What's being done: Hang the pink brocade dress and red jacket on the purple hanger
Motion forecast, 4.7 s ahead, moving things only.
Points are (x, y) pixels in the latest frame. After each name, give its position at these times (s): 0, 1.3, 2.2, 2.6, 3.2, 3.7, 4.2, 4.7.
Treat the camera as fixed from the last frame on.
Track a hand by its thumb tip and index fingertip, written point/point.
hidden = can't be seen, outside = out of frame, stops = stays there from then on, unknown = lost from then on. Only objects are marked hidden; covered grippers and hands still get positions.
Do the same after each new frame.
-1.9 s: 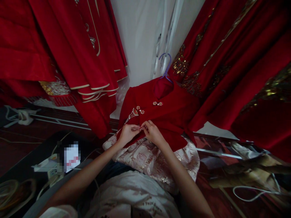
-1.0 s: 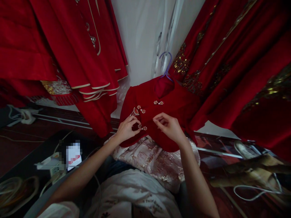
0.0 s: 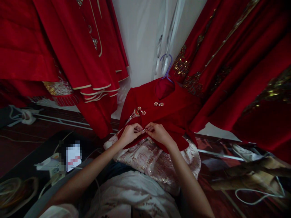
red jacket with pearl clasps: (159, 113) (162, 114) (168, 118) (164, 90) (165, 93) (206, 134) (134, 117) (134, 117)
pink brocade dress: (152, 160) (152, 160) (152, 160) (152, 160) (152, 160) (152, 160) (156, 143) (155, 147)
left hand: (144, 132)/(142, 131) (149, 108)/(150, 107) (158, 100)/(161, 96) (132, 94)/(131, 84) (135, 95)/(134, 97) (130, 107)/(134, 103) (136, 86)/(136, 88) (128, 108)/(128, 110)
right hand: (147, 131)/(145, 129) (149, 133)/(150, 132) (167, 107)/(165, 102) (172, 101)/(182, 92) (193, 92)/(195, 95) (201, 96)/(199, 99) (191, 96)/(188, 97) (193, 120)/(192, 122)

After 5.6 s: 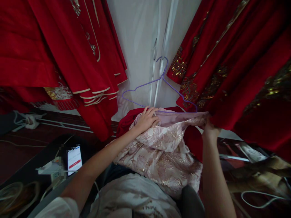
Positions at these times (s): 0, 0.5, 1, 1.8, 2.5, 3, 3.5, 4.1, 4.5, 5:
red jacket with pearl clasps: (129, 119) (129, 119) (129, 119) (129, 119) (129, 119) (123, 123) (118, 116) (140, 119) (135, 113) (139, 108)
pink brocade dress: (159, 150) (161, 151) (158, 154) (152, 147) (154, 148) (155, 147) (157, 148) (163, 150) (158, 148) (156, 150)
left hand: (159, 121)/(158, 120) (159, 120)/(158, 120) (161, 119)/(160, 120) (116, 97)/(118, 100) (126, 97)/(126, 101) (126, 117)/(125, 115) (123, 95)/(122, 97) (160, 85)/(156, 85) (149, 92)/(146, 95) (146, 90)/(141, 93)
right hand: (207, 114)/(209, 114) (204, 109)/(202, 109) (185, 97)/(183, 92) (187, 97)/(187, 96) (186, 97)/(185, 98) (185, 97)/(184, 98) (184, 96)/(184, 98) (185, 98)/(185, 97) (171, 92)/(167, 98) (170, 94)/(172, 89)

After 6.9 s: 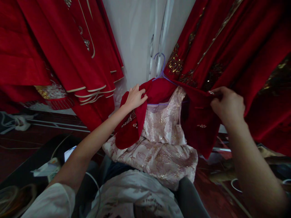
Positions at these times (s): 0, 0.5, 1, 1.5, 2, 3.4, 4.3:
red jacket with pearl clasps: (158, 93) (156, 98) (155, 111) (155, 112) (156, 114) (155, 110) (158, 111)
left hand: (146, 96)/(144, 96) (152, 106)/(150, 102) (151, 109)/(151, 102) (153, 109)/(154, 106) (157, 107)/(156, 106) (152, 114)/(152, 113) (177, 142)/(178, 133)
right hand: (215, 100)/(210, 93) (170, 113)/(165, 103) (158, 110)/(159, 103) (160, 107)/(158, 103) (160, 106)/(160, 102) (160, 119)/(161, 109) (180, 120)/(173, 112)

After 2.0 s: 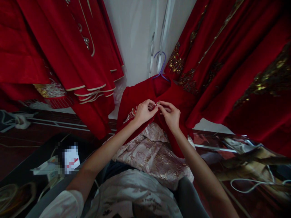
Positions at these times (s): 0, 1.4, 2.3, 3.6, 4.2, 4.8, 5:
red jacket with pearl clasps: (156, 113) (155, 110) (158, 110) (159, 111) (154, 110) (154, 108) (155, 107)
left hand: (157, 107)/(156, 106) (151, 114)/(152, 112) (177, 142)/(178, 133) (152, 120)/(154, 123) (138, 110)/(133, 108) (139, 112)/(138, 108) (140, 111)/(138, 108)
right hand: (160, 105)/(160, 101) (160, 119)/(161, 108) (180, 120)/(174, 112) (154, 125)/(156, 120) (160, 116)/(161, 113) (141, 109)/(141, 107) (142, 109)/(141, 107)

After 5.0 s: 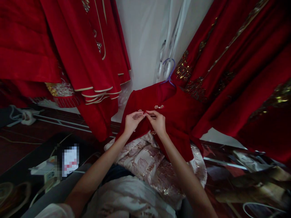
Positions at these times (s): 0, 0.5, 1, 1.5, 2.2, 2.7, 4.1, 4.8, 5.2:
red jacket with pearl clasps: (161, 113) (161, 113) (157, 117) stops
left hand: (145, 116)/(144, 113) (144, 116)/(144, 113) (134, 124)/(136, 123) (130, 131)/(138, 127) (136, 136)/(136, 124) (138, 129)/(140, 125) (143, 135)/(142, 133) (143, 136)/(143, 134) (141, 131)/(141, 130)
right hand: (147, 114)/(146, 112) (147, 114)/(145, 112) (160, 128)/(158, 126) (153, 136)/(154, 131) (159, 134)/(159, 130) (162, 134)/(159, 130) (147, 132)/(146, 132) (147, 133)/(145, 133) (158, 126)/(158, 125)

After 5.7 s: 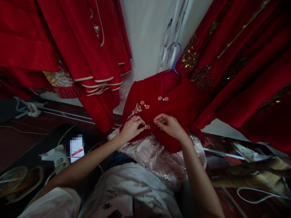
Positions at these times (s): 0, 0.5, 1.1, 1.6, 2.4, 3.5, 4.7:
left hand: (146, 128)/(145, 126) (146, 128)/(145, 127) (145, 107)/(148, 105) (146, 106)/(146, 106) (149, 106)/(149, 107) (166, 100)/(166, 99) (164, 99)/(168, 101)
right hand: (156, 122)/(155, 121) (148, 128)/(149, 125) (155, 128)/(156, 126) (156, 128)/(156, 125) (153, 127)/(154, 125) (164, 128)/(162, 126) (167, 126)/(164, 124)

